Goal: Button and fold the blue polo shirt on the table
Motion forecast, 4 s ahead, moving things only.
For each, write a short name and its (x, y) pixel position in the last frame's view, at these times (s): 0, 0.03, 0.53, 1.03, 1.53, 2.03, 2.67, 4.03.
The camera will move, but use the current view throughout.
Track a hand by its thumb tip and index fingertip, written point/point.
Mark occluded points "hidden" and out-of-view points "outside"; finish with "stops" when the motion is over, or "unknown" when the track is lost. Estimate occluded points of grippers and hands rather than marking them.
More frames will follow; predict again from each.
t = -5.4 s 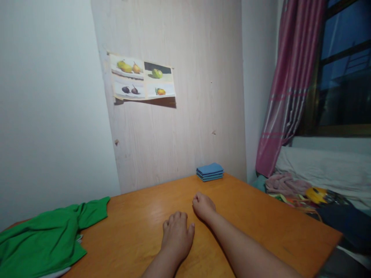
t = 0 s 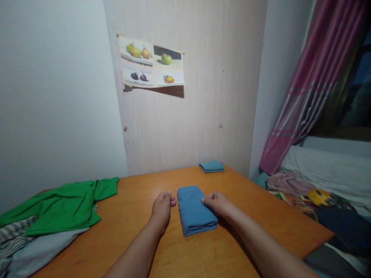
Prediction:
blue polo shirt: (196, 209) (196, 209) (180, 215) (167, 220) (170, 216) (172, 215) (184, 212) (186, 210)
left hand: (173, 191)/(174, 197) (173, 191)/(173, 198) (133, 204)/(134, 210) (142, 208)/(140, 211) (159, 227)/(158, 219) (158, 227)/(158, 220) (166, 241)/(165, 224) (164, 239)/(165, 219)
right hand: (202, 202)/(210, 204) (202, 202)/(211, 205) (176, 200)/(177, 199) (168, 199)/(169, 204) (178, 218)/(188, 215) (189, 216)/(190, 214) (216, 193)/(216, 193) (227, 195)/(224, 196)

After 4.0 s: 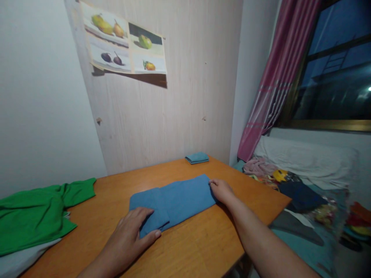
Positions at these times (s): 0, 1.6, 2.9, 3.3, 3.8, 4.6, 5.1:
blue polo shirt: (175, 202) (163, 209) (158, 212) (153, 213) (156, 213) stops
left hand: (156, 233)/(155, 214) (85, 200)/(94, 214) (83, 231)/(86, 217) (83, 230)/(86, 216) (103, 224)/(104, 207) (101, 224)/(111, 205) (105, 215)/(106, 212)
right hand: (213, 182)/(210, 184) (80, 239)/(91, 212) (188, 206)/(187, 195) (205, 195)/(207, 187) (196, 191)/(188, 180) (195, 187)/(189, 184) (195, 183)/(191, 182)

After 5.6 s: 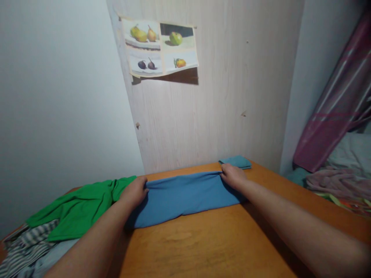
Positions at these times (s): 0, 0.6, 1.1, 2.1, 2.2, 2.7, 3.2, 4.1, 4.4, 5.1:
blue polo shirt: (187, 196) (186, 199) (191, 232) (193, 244) (193, 241) (197, 247) (195, 245) (193, 230) (193, 228) (197, 228)
left hand: (146, 189)/(147, 187) (137, 191)/(141, 190) outside outside outside outside outside (114, 277)/(112, 277) (113, 275)/(112, 266) (102, 277)/(103, 271)
right hand: (221, 174)/(223, 173) (232, 175)/(229, 174) (283, 238)/(269, 228) (308, 258)/(293, 249) (309, 257)/(294, 249) (311, 262)/(291, 247) (307, 259)/(293, 249) (277, 220)/(281, 226) (276, 221)/(277, 222) (277, 218)/(274, 210)

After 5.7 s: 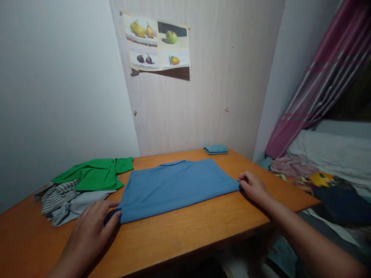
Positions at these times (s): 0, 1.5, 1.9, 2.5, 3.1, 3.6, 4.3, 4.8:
blue polo shirt: (178, 185) (177, 185) (175, 182) (174, 178) (175, 175) stops
left hand: (121, 215)/(119, 208) (123, 216)/(127, 211) unknown
right hand: (241, 181)/(239, 181) (234, 185)/(231, 186) (234, 173)/(234, 175) (215, 160)/(216, 161) (210, 159)/(212, 161) (209, 157)/(211, 159) (208, 159)/(210, 161) (209, 159)/(209, 156)

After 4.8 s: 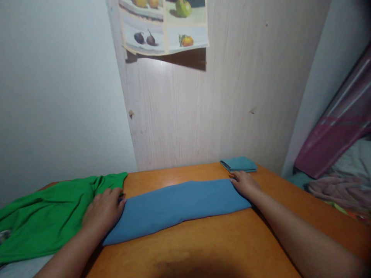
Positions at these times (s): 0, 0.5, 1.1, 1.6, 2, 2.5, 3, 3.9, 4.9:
blue polo shirt: (181, 203) (184, 203) (185, 212) (189, 270) (187, 276) (185, 268) (184, 266) (185, 270) (191, 276)
left hand: (125, 200)/(121, 195) (145, 205)/(145, 194) (144, 220)/(143, 204) (128, 275)/(131, 243) (169, 244)/(170, 234) (162, 233)/(160, 235) (158, 238)/(146, 236) (131, 264)/(123, 259) outside
right hand: (232, 179)/(231, 175) (217, 185)/(218, 179) (224, 197)/(224, 186) (241, 230)/(237, 211) (205, 239)/(198, 223) (209, 220)/(208, 221) (214, 227)/(216, 220) (248, 234)/(238, 229) (292, 252)/(279, 241)

